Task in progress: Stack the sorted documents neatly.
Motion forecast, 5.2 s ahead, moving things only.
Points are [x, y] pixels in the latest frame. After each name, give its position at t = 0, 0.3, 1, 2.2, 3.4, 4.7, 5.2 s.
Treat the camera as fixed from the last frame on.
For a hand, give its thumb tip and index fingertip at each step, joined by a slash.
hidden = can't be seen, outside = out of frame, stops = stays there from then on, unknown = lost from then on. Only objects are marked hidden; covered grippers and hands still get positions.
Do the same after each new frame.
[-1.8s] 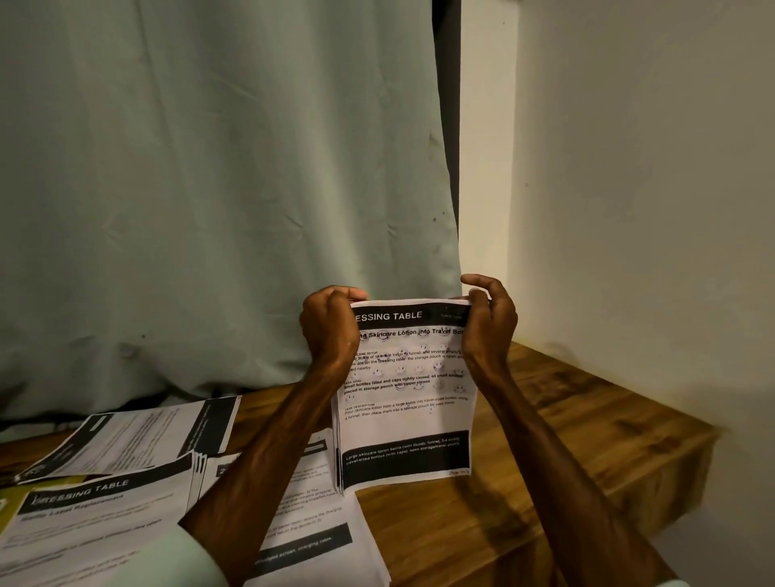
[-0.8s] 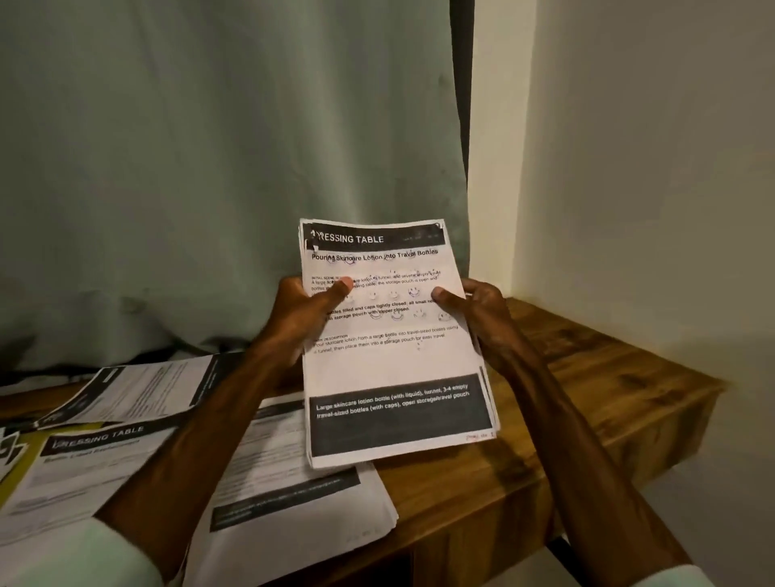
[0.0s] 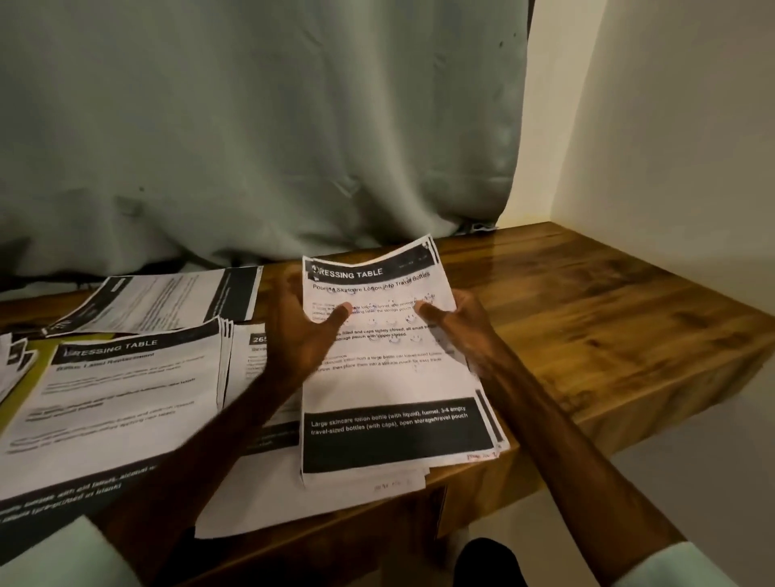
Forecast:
paper stack headed Dressing Table, with doodles: [390, 357] [390, 366] [380, 373] [382, 373] [391, 382] [389, 371] [381, 376]
left hand: [350, 307]/[317, 275] [397, 267]/[382, 277] [375, 299]/[372, 312] [374, 305]/[379, 302] [377, 317]/[378, 310] [358, 304]/[354, 296] [338, 297]/[332, 292]
right hand: [417, 306]/[415, 299] [422, 315]/[400, 309] [383, 330]/[386, 292] [404, 308]/[390, 312] [424, 298]/[421, 287] [443, 296]/[449, 281] [438, 319]/[432, 315]

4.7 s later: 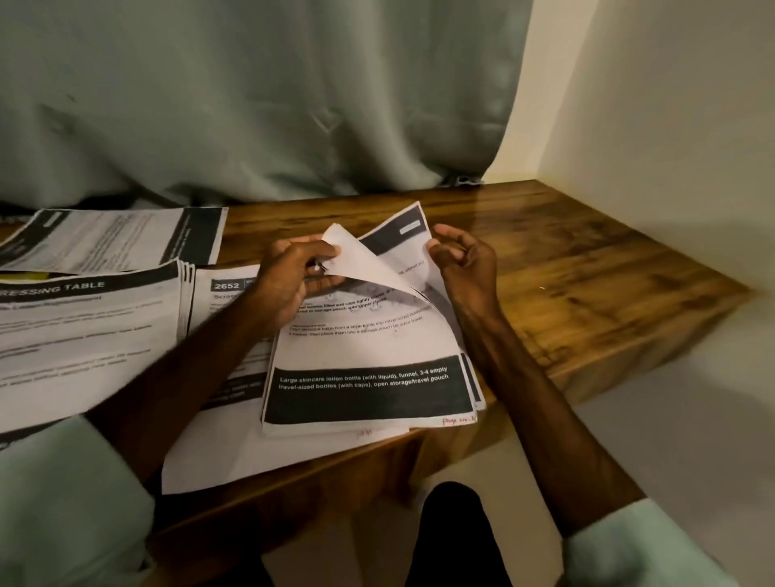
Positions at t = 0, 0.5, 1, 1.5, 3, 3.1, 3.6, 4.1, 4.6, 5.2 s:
paper stack headed Dressing Table, with doodles: [369, 324] [372, 330] [320, 298] [392, 174] [572, 242] [571, 263] [559, 261] [588, 255] [656, 303] [656, 303]
paper stack headed 2652: [242, 385] [242, 385] [242, 385] [242, 385] [242, 385] [242, 385] [242, 385] [242, 385] [304, 362] [288, 350]
left hand: [338, 251]/[334, 243] [316, 242]/[310, 237] [332, 237]/[329, 236] [325, 188]/[323, 181] [451, 247]/[453, 240] [441, 260]/[437, 249] [457, 301]/[452, 287] [500, 291]/[498, 276] [294, 325]/[277, 300] [284, 340]/[266, 324]
right hand: [430, 247]/[437, 232] [423, 272]/[416, 268] [362, 292]/[372, 259] [437, 200]/[440, 188] [541, 263]/[549, 265] [538, 272]/[549, 270] [546, 268]/[557, 253] [550, 268]/[564, 243] [347, 326]/[376, 342] [324, 331]/[336, 319]

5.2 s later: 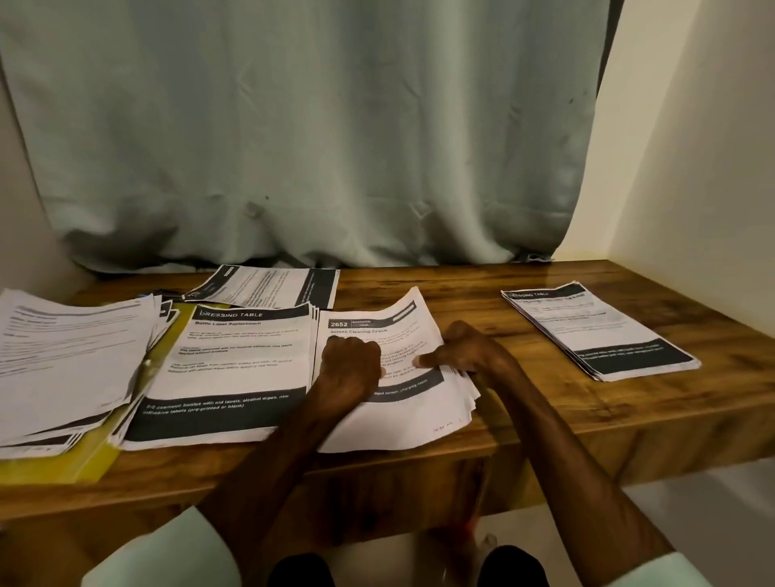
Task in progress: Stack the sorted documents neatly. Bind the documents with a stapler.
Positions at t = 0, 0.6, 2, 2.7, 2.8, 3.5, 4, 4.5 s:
paper stack headed 2652: [390, 369] [475, 348] [540, 332] stops
paper stack headed Dressing Table, Bottle Label Replacement: [230, 369] [230, 369] [230, 369] [249, 369] [249, 369] [314, 343] [431, 355] [444, 355]
left hand: [383, 365]/[370, 353] [453, 365]/[437, 337] [385, 349]/[381, 338] [266, 382]/[260, 350] [267, 385]/[259, 347] [264, 357]/[266, 347] [361, 367]/[364, 369] [394, 355]/[381, 348]
right hand: [414, 362]/[423, 354] [507, 335]/[531, 325] [405, 339]/[394, 341] [292, 352]/[304, 355] [287, 351]/[301, 356] [334, 338]/[347, 339] [456, 350]/[483, 336] [471, 347]/[497, 342]

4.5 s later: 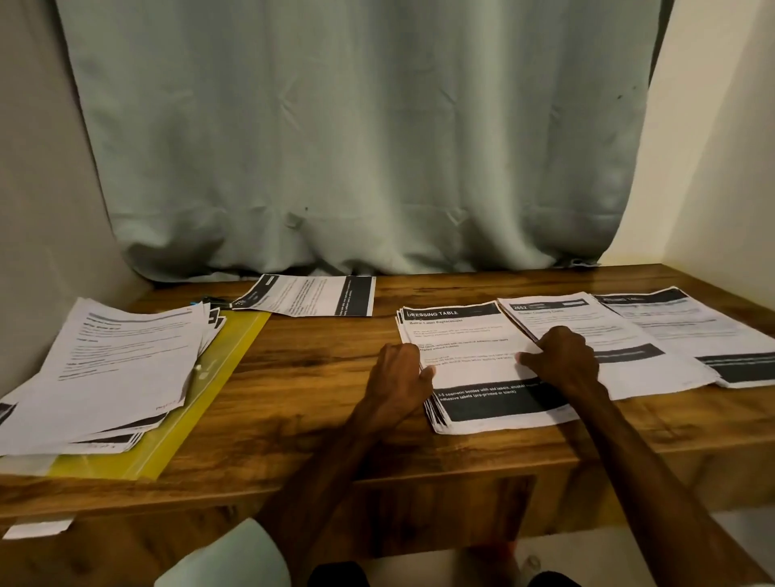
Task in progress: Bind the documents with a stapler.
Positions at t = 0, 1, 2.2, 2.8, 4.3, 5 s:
paper stack with plain white text page on top: [111, 378] [111, 378] [119, 375] [159, 357] [342, 283] [340, 290]
left hand: [432, 364]/[419, 357] [273, 350]/[271, 347] [134, 358]/[134, 351] [121, 355]/[123, 359] [294, 241]/[279, 234] [294, 256]/[298, 257]
right hand: [512, 356]/[540, 351] [284, 368]/[284, 368] [173, 347]/[195, 343] [172, 354]/[191, 341] [376, 270]/[391, 266] [374, 288]/[379, 288]

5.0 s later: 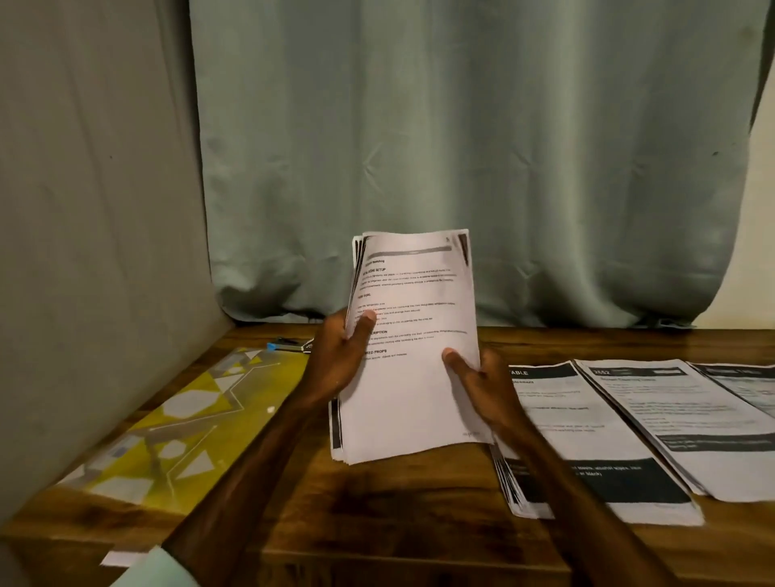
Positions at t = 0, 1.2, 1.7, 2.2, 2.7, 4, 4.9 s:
paper stack with plain white text page on top: [409, 345] [452, 389] [444, 406] [450, 399] [449, 400] [397, 370] [403, 379]
left hand: [373, 313]/[377, 314] [398, 358]/[399, 348] [399, 362]/[397, 351] [387, 354]/[398, 356] [382, 353]/[389, 349] [336, 323]/[346, 327] [343, 328]/[349, 329]
right hand: [448, 349]/[454, 349] [493, 382]/[485, 370] [495, 368]/[501, 363] [508, 365]/[512, 362] [512, 363]/[515, 361] [534, 369]/[531, 366] [512, 366]/[513, 359]

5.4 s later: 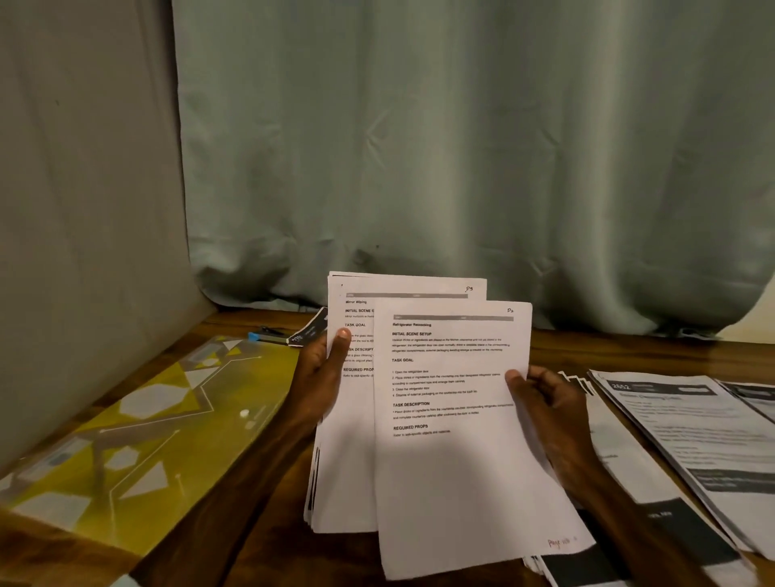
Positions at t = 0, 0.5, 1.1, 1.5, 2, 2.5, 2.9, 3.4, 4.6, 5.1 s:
paper stack with plain white text page on top: [424, 409] [424, 421] [413, 425] [421, 429] [416, 433] [412, 431] [414, 433] [409, 426] [406, 426] [402, 425]
left hand: [346, 334]/[360, 329] [368, 346]/[368, 332] [364, 349]/[320, 301] [363, 352]/[329, 313] [359, 346]/[353, 333] [358, 346]/[357, 339] [361, 345]/[361, 339] [346, 337]/[345, 334] [349, 336]/[335, 314] [345, 340]/[339, 331]
right hand: [511, 378]/[511, 369] [471, 366]/[482, 370] [465, 374]/[470, 358] [477, 375]/[473, 367] [511, 362]/[479, 362] [470, 334]/[478, 317] [483, 330]/[481, 327] [455, 353]/[457, 353] [439, 375]/[435, 368] [472, 344]/[483, 341]

